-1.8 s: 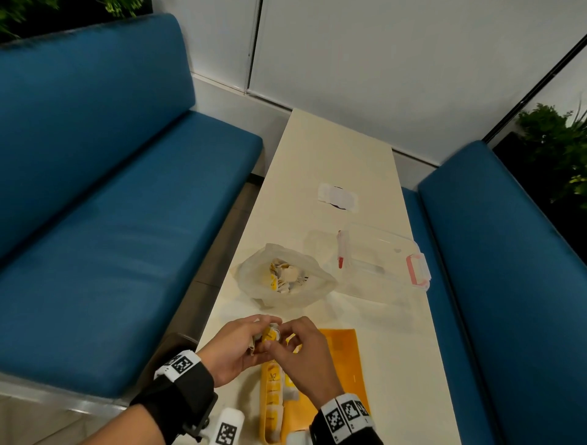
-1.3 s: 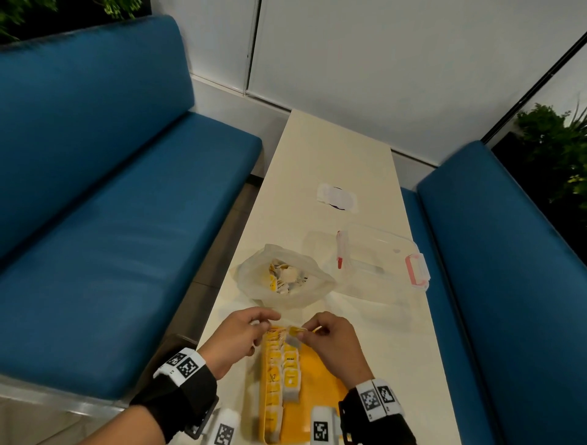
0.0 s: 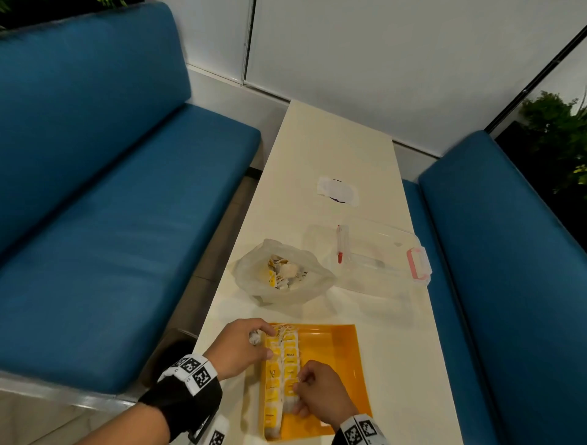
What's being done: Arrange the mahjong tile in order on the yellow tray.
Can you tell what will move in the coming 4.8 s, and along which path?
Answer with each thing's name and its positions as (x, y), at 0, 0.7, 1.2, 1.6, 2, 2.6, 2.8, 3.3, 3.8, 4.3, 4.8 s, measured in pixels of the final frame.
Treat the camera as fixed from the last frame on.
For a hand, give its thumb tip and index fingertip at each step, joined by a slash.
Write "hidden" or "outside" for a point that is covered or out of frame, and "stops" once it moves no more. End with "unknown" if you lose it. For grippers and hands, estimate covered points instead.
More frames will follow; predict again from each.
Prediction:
yellow and white tile packet: (255, 338) (261, 329) (266, 323) (268, 331) (280, 330) (291, 326) (298, 337) (293, 399) (291, 397) (291, 392) (291, 392)
left hand: (271, 354)/(275, 337) (266, 326)/(272, 330) (260, 315)/(273, 308) (264, 321)/(272, 312) (256, 316)/(270, 313) (290, 333)/(288, 337) (287, 334)/(284, 328) (275, 353)/(269, 317) (275, 353)/(270, 318) (274, 275)/(279, 268) (286, 281)/(291, 271)
right hand: (296, 388)/(300, 383) (296, 369)/(301, 365) (258, 337)/(271, 329) (268, 338)/(258, 329) (288, 323)/(289, 326) (294, 328)/(296, 329) (306, 335)/(308, 337) (297, 398)/(296, 394) (293, 390)/(297, 385) (321, 270)/(320, 269) (315, 265)/(310, 264)

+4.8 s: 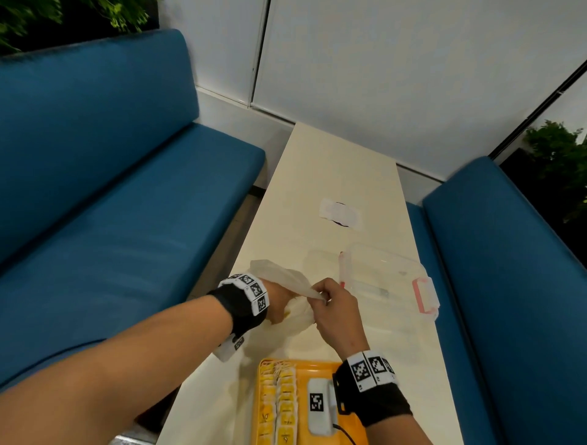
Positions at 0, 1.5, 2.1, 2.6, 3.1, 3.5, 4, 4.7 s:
translucent plastic bag: (288, 295) (287, 299) (298, 290) (302, 298) (285, 298) stops
bunch of tile packets: hidden hidden (307, 294) (284, 287) (268, 346) (262, 379) (255, 387) (233, 388)
yellow and white tile packet: hidden hidden hidden hidden hidden (281, 373) (275, 368) (295, 374)
left hand: (284, 312)/(289, 300) (287, 307)/(285, 308) (304, 292)/(310, 293) (293, 286)/(295, 268) (273, 343)/(282, 328) (266, 363)/(279, 363) (264, 369)/(272, 367) (246, 365)/(248, 363)
right hand: (316, 297)/(310, 296) (321, 303)/(315, 302) (337, 296)/(332, 296) (334, 302)/(332, 302) (291, 375)/(295, 343) (282, 379)/(279, 374) (279, 372)/(280, 358) (302, 373)/(289, 363)

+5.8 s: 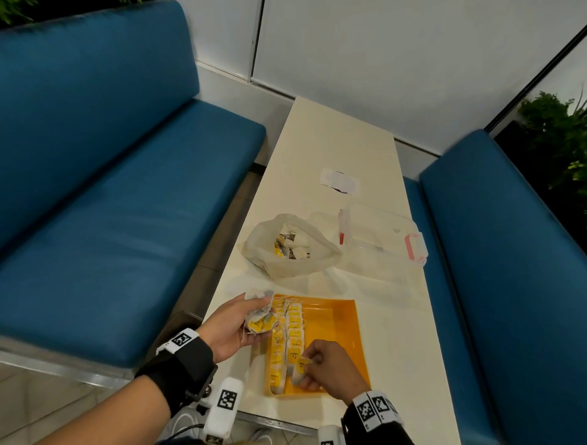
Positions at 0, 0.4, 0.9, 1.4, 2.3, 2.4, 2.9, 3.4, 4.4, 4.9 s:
bunch of tile packets: (260, 314) (267, 313) (272, 316) (273, 317) (273, 303) (273, 301) (268, 296) (267, 293) (255, 300) (258, 308)
yellow and white tile packet: hidden hidden hidden hidden (287, 307) (290, 303) (292, 291) (293, 279) (304, 302) (309, 329)
left hand: (271, 298)/(274, 298) (277, 296)/(282, 295) (282, 302)/(286, 299) (283, 306)/(287, 303) (281, 289)/(286, 291) (283, 288)/(286, 289) (277, 283)/(283, 282) (273, 285)/(287, 279) (263, 289)/(272, 285) (266, 297)/(277, 291)
right hand: (310, 369)/(304, 362) (298, 366)/(301, 361) (299, 371)/(305, 361) (302, 370)/(304, 361) (283, 311)/(296, 316) (288, 308)/(297, 312) (300, 291)/(299, 289) (302, 277)/(299, 275) (308, 299)/(307, 298) (317, 327)/(321, 324)

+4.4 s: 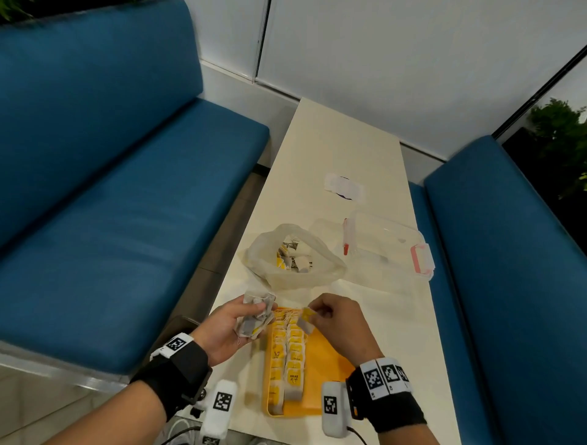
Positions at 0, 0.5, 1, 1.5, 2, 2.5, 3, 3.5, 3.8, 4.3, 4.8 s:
bunch of tile packets: (256, 315) (259, 324) (267, 334) (271, 339) (271, 339) (272, 339) (278, 337) (267, 341) (269, 341) (253, 342) (257, 357)
yellow and white tile packet: (306, 320) (312, 349) (298, 395) (293, 399) (292, 394) (291, 391) (294, 388) (294, 388) (294, 388) (294, 388) hidden
yellow and white tile packet: hidden hidden hidden hidden hidden hidden hidden (301, 324) (307, 328) (311, 345) (300, 391)
left hand: (264, 304)/(274, 299) (267, 313)/(278, 306) (278, 324)/(286, 317) (283, 330)/(291, 323) (284, 334)/(292, 326) (284, 333)/(292, 328) (288, 333)/(295, 331) (283, 329)/(293, 322) (284, 330)/(293, 325) (270, 325)/(274, 328) (283, 349)/(268, 351)
right hand: (310, 314)/(309, 314) (320, 346)/(324, 342) (305, 389)/(304, 384) (299, 386)/(302, 380) (290, 404)/(299, 391) (287, 396)/(296, 383) (305, 314)/(304, 309) (312, 311)/(309, 305) (319, 326)/(309, 320) (316, 340)/(317, 339) (306, 381)/(300, 378)

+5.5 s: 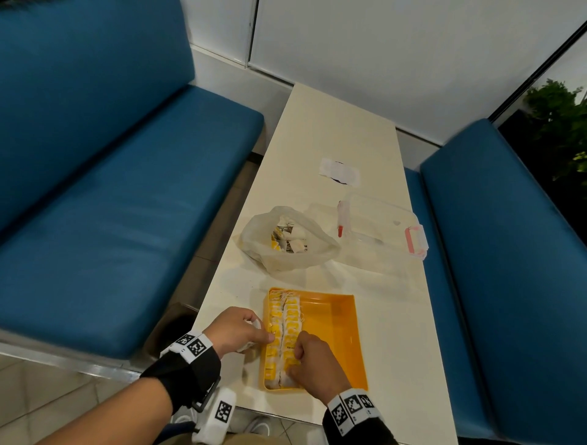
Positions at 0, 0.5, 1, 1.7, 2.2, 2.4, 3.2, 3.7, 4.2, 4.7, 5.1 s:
bunch of tile packets: (251, 334) (252, 333) (251, 319) (267, 309) (267, 307) (265, 308) (261, 298) (247, 301) (251, 304) (260, 307) (260, 306)
yellow and white tile packet: hidden hidden hidden hidden hidden (282, 298) (289, 302) (308, 310) (313, 335) (310, 303) (307, 300)
yellow and white tile packet: hidden hidden hidden hidden hidden hidden (281, 291) (266, 289) (270, 296) (277, 308) (278, 308)
left hand: (274, 340)/(262, 334) (274, 340)/(260, 335) (258, 282)/(266, 313) (278, 285)/(290, 294) (283, 298)/(288, 290) (280, 290)/(287, 285) (284, 297)/(276, 293) (270, 295)/(262, 295) (273, 299)/(264, 301) (283, 314)/(274, 312) (282, 316)/(273, 313)
right hand: (295, 369)/(298, 357) (289, 359)/(286, 357) (288, 323)/(286, 314) (281, 300)/(285, 290) (290, 299)/(287, 287) (289, 294)/(288, 297) (288, 298)/(287, 299) (304, 313)/(307, 311) (323, 331)/(316, 330) (325, 303)/(318, 301) (319, 296)/(321, 299)

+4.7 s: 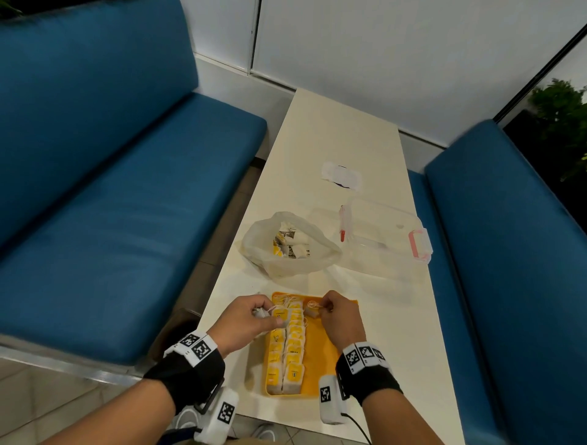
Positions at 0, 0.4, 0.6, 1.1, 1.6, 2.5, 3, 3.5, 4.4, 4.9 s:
bunch of tile packets: (261, 313) (261, 313) (262, 313) (267, 309) (273, 304) (257, 309) (256, 309) (255, 295) (262, 322) (270, 297)
yellow and white tile packet: (279, 314) (280, 314) (279, 314) (287, 310) (296, 307) (313, 320) (310, 316) (309, 311) hidden hidden
yellow and white tile packet: hidden hidden hidden hidden hidden hidden hidden hidden (284, 302) (298, 298)
left hand: (285, 320)/(275, 319) (284, 323)/(275, 319) (283, 322)/(274, 318) (289, 318)/(282, 312) (295, 313)/(289, 309) (276, 315)/(268, 300) (277, 315)/(270, 300) (271, 300)/(270, 273) (281, 318)/(290, 290) (292, 299)/(291, 298)
right hand: (327, 308)/(320, 307) (321, 302)/(324, 305) (312, 303)/(322, 311) (316, 314)/(319, 321) (300, 310)/(302, 306) (320, 318)/(318, 313) (312, 309)/(312, 310) (325, 304)/(322, 303) (296, 301)/(296, 298) (298, 304)/(300, 299)

